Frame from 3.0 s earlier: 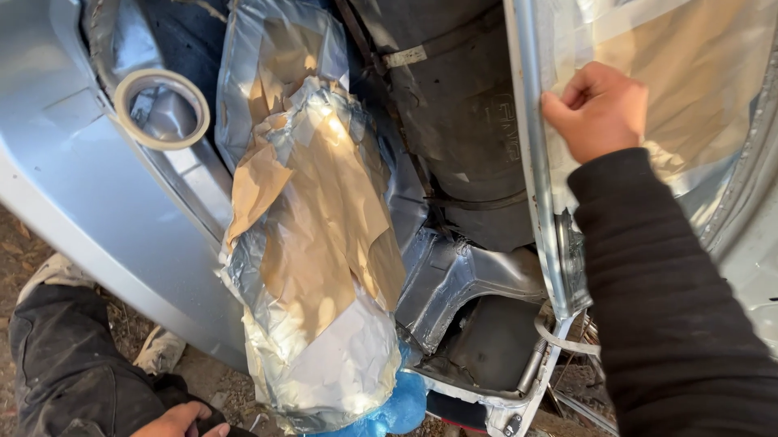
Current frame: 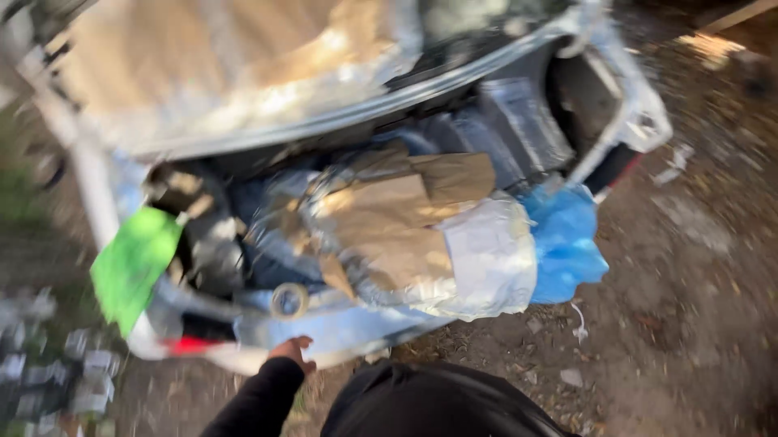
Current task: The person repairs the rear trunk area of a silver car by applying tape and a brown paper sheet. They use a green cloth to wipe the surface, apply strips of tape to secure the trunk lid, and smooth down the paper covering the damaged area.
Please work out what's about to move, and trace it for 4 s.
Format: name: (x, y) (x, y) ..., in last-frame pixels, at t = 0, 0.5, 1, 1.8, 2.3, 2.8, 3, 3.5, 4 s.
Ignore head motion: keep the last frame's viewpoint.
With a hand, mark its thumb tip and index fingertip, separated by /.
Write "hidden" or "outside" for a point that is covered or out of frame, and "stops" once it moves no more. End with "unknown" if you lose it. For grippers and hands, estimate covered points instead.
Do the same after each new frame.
brown paper sheet with taped edges: (387, 233) (387, 233) (406, 201) outside outside outside outside outside outside
left hand: (314, 365)/(310, 341) (383, 282)/(368, 293) (343, 198)/(345, 198) outside (581, 170)/(534, 136) outside outside outside outside

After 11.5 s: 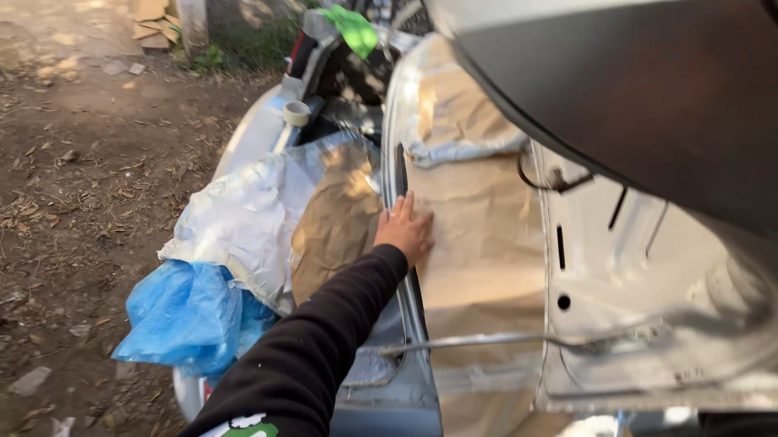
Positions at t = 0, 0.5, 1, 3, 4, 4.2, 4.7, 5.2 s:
brown paper sheet with taped edges: (480, 267) (481, 271) (495, 287) (467, 256) (474, 316) (474, 305) (481, 306) (494, 304)
left hand: (430, 243)/(430, 212) (433, 211)/(435, 181) (468, 278)/(453, 213) (444, 252)/(457, 205) (431, 319)/(469, 256) (434, 319)/(472, 250) (439, 317)/(474, 249) (446, 316)/(477, 248)

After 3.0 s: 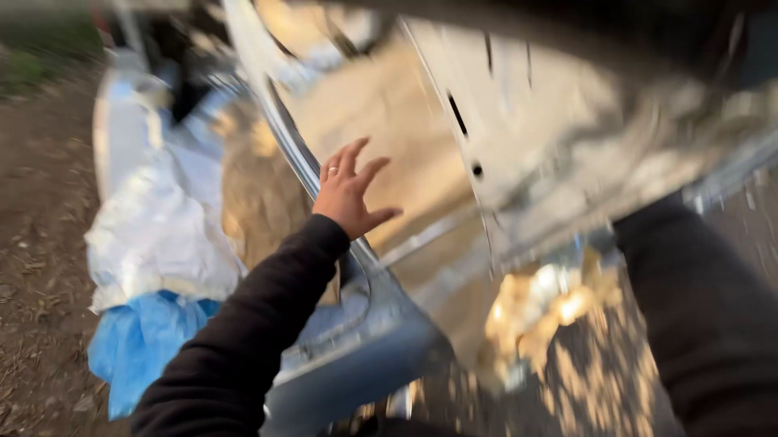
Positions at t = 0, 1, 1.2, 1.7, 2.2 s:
brown paper sheet with taped edges: (423, 194) (449, 255) (445, 246) (451, 242) (462, 237)
left hand: (394, 213)/(385, 162) (412, 278)/(420, 205) (414, 278)/(419, 198) (418, 273)/(421, 195) (424, 270)/(424, 193)
right hand: (621, 29)/(630, 1) (563, 328)/(584, 316) (558, 320)/(585, 309) (556, 324)/(586, 314) (578, 283)/(617, 272)

